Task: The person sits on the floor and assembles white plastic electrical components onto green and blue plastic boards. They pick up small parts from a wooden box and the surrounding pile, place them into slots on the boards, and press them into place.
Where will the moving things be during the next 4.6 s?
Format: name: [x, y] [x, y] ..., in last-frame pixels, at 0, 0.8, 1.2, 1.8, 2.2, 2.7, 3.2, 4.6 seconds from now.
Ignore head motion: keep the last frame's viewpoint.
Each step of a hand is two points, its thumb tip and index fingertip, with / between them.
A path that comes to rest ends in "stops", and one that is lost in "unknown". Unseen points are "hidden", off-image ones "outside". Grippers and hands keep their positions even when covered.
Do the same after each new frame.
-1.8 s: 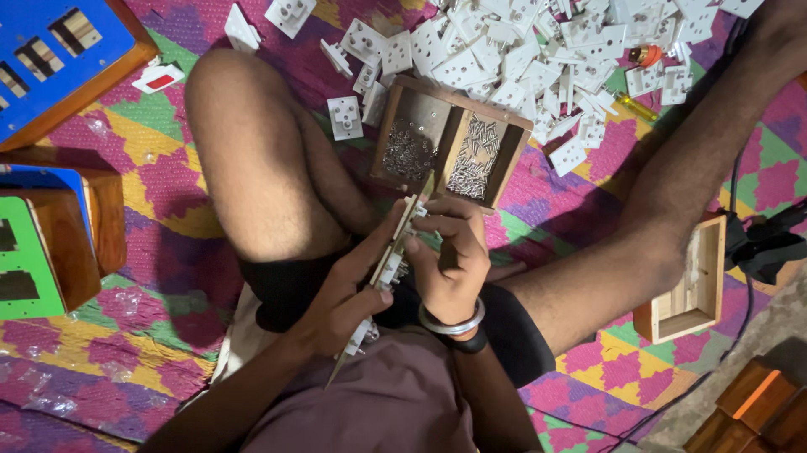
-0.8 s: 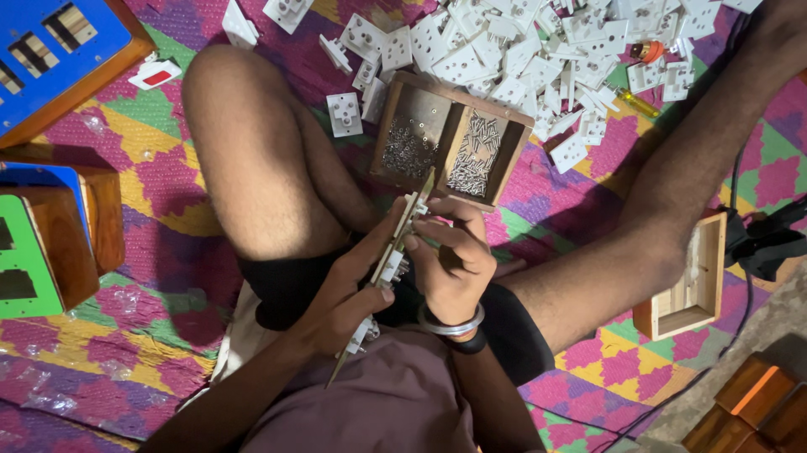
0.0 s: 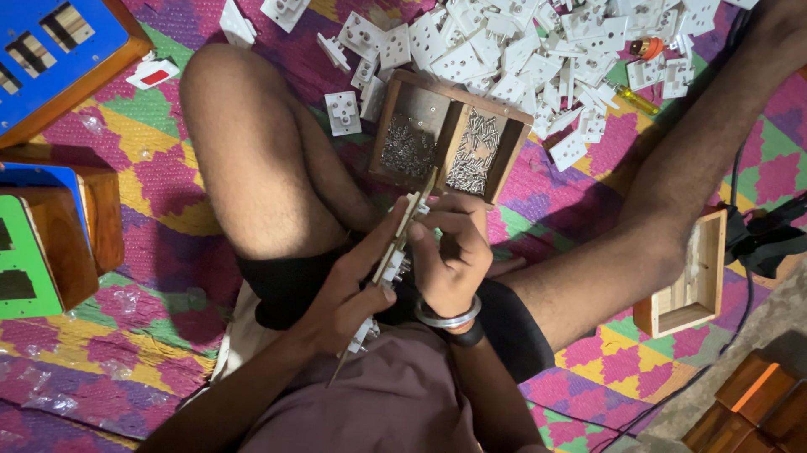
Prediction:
green board with white sockets: [383, 274] [384, 275] [384, 277] [377, 276] [364, 272] [346, 268] [352, 268] [382, 276]
left hand: [386, 299]/[401, 203] [385, 296]/[401, 203] [389, 298]/[404, 204] [380, 295]/[393, 202] [360, 293]/[367, 196] [330, 293]/[340, 197] [343, 294]/[354, 195] [384, 296]/[397, 200]
right hand: [413, 229]/[423, 221] [420, 233]/[425, 223] [416, 231]/[425, 224] [402, 230]/[407, 226] [424, 217]/[425, 208] [408, 155]/[412, 164] [416, 156]/[413, 153] [415, 238]/[417, 226]

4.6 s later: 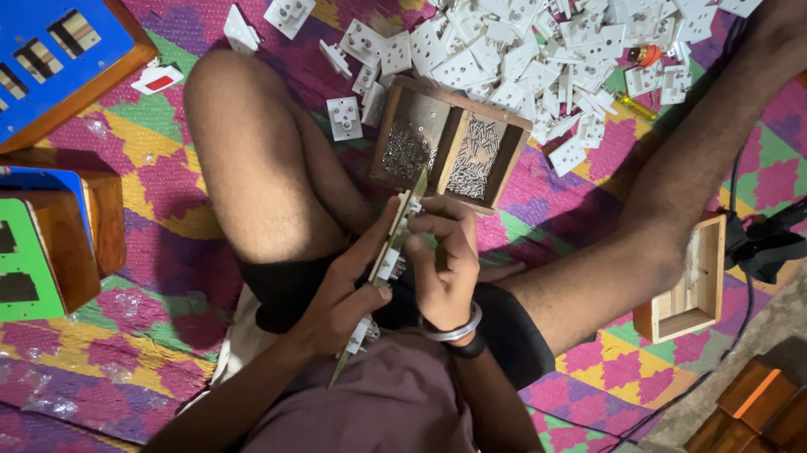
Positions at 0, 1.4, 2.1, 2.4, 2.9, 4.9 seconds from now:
green board with white sockets: [381, 276] [392, 278] [405, 300] [433, 230] [560, 219] hidden
left hand: [382, 295]/[395, 200] [396, 309]/[416, 214] [367, 324]/[416, 271] [429, 292]/[448, 178] [536, 283]/[613, 183] unknown
right hand: [413, 238]/[416, 227] [441, 222]/[458, 219] [487, 234]/[484, 215] [654, 328]/[633, 296] [697, 402]/[664, 382] outside

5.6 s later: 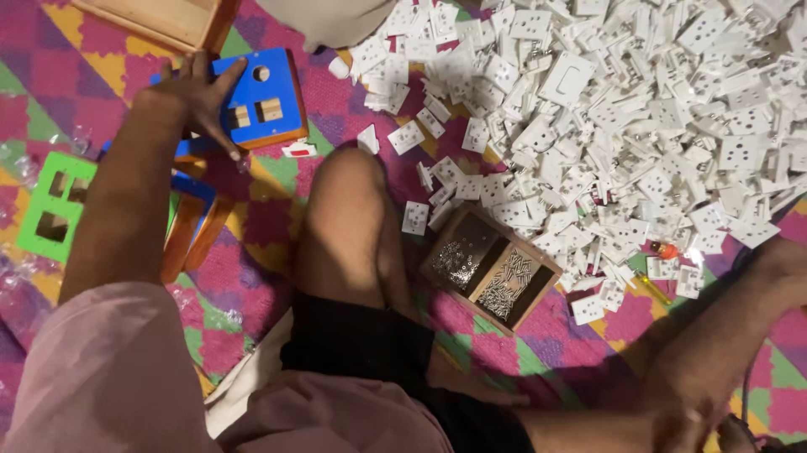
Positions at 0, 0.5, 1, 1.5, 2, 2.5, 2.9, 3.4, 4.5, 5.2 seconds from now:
blue board with cutouts: [233, 103] [240, 81] outside [647, 383] outside [589, 363] [525, 220] [507, 278] [601, 325] [608, 333]
varnished wooden box: [242, 120] [266, 99] outside outside outside outside stops
white and red indicator module: [300, 151] [300, 151] [300, 151] [300, 151] [300, 151] [300, 151] [300, 151] [300, 151] [496, 227] [511, 233]
left hand: [232, 162]/[243, 56] [257, 137]/[235, 15] outside/[643, 372] [533, 402]/[606, 297] outside/[704, 434] [555, 276]/[548, 239] [452, 193]/[474, 211] [365, 147]/[374, 136] [501, 246]/[503, 239] [520, 255]/[512, 254]
right hand: [802, 201]/outside outside [661, 439]/[668, 381] outside outside [637, 407]/[610, 401] [640, 319]/[619, 313] [575, 323]/[560, 312] [583, 371]/[580, 361] [587, 378]/[588, 366]

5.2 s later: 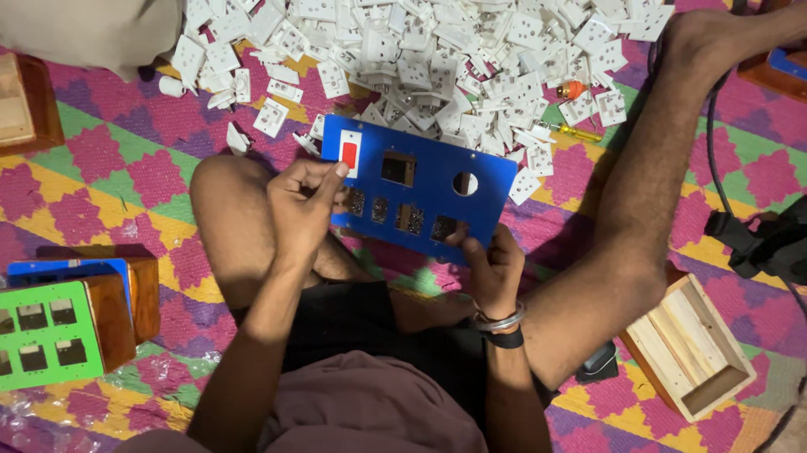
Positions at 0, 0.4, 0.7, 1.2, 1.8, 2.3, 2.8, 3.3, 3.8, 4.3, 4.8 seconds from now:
blue board with cutouts: [419, 189] [419, 188] [419, 187] [420, 188] [418, 191] [422, 197] [384, 127] [410, 141] [411, 143] [421, 154] [436, 155]
white and red indicator module: [349, 154] [353, 158] [353, 160] [343, 162] [345, 163] [362, 176] [339, 136] [391, 136] [395, 146] [414, 158] [425, 167]
left hand: [341, 167]/[340, 171] [341, 173]/[339, 179] [339, 175]/[334, 175] [336, 177]/[335, 157] [334, 149]/[319, 116] [335, 158]/[351, 141] [287, 120]/[336, 110] [334, 127]/[384, 123] [337, 131]/[385, 121] [359, 136]/[398, 134] [383, 154]/[405, 143]
right hand: [470, 238]/[468, 228] [479, 236]/[474, 227] [480, 236]/[476, 224] [479, 235]/[475, 225] [481, 235]/[475, 224] [495, 226]/[486, 215] [427, 237]/[435, 211] [438, 225]/[437, 223] [440, 223]/[435, 212] [404, 179]/[402, 171] [402, 179]/[404, 182]

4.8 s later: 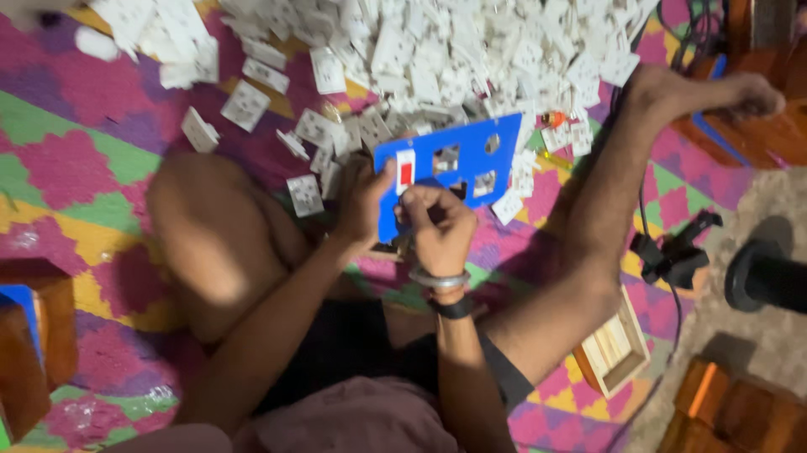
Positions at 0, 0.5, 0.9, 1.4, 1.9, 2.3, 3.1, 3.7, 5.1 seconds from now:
blue board with cutouts: [446, 174] [400, 136] [424, 156] [431, 174] [459, 193] [456, 201] [504, 180] [385, 66] [421, 83]
white and red indicator module: [405, 172] [346, 139] [379, 149] [387, 167] [415, 183] [426, 182] [447, 180] [371, 120] [400, 146]
left hand: [391, 165]/[409, 154] [346, 133]/[360, 116] [374, 145]/[382, 122] [380, 158]/[394, 146] [410, 174]/[426, 150] [412, 186]/[427, 163] [442, 243]/[452, 179] [368, 134]/[363, 115] [392, 158]/[388, 147]
right hand: [412, 195]/[410, 197] [411, 243]/[424, 231] [431, 237]/[436, 236] [449, 239]/[453, 248] [430, 175]/[426, 171] [424, 177]/[432, 179] [514, 231]/[538, 211] [405, 202]/[409, 193] [417, 164]/[417, 160]

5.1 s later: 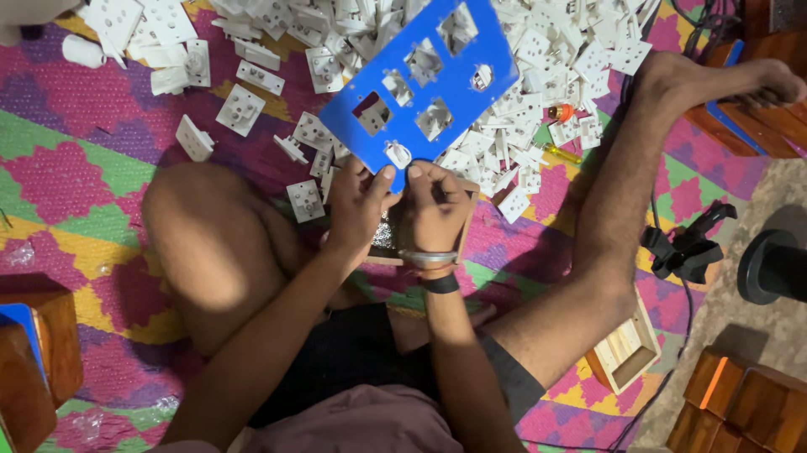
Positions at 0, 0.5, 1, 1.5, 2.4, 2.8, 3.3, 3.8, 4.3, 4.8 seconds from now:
blue board with cutouts: [420, 88] [401, 77] [407, 78] [448, 103] [468, 129] [474, 141] [516, 152] [460, 155] [381, 92] [396, 139]
white and red indicator module: [397, 154] [386, 147] [387, 147] [412, 167] [425, 187] [419, 175] [411, 161] [403, 146] [308, 107] [338, 142]
left hand: [390, 168]/[385, 155] [379, 162]/[374, 140] [378, 163]/[378, 144] [401, 180]/[407, 166] [413, 199]/[415, 182] [414, 205]/[417, 189] [410, 201]/[428, 181] [357, 136]/[372, 110] [263, 102]/[331, 87] [302, 126]/[354, 119]
right hand: [416, 173]/[416, 168] [408, 199]/[409, 174] [370, 243]/[375, 244] [434, 189]/[435, 181] [432, 185]/[437, 181] [446, 173]/[454, 177] [491, 191]/[485, 178] [480, 203]/[480, 181] [428, 242]/[433, 224] [415, 238]/[410, 225]

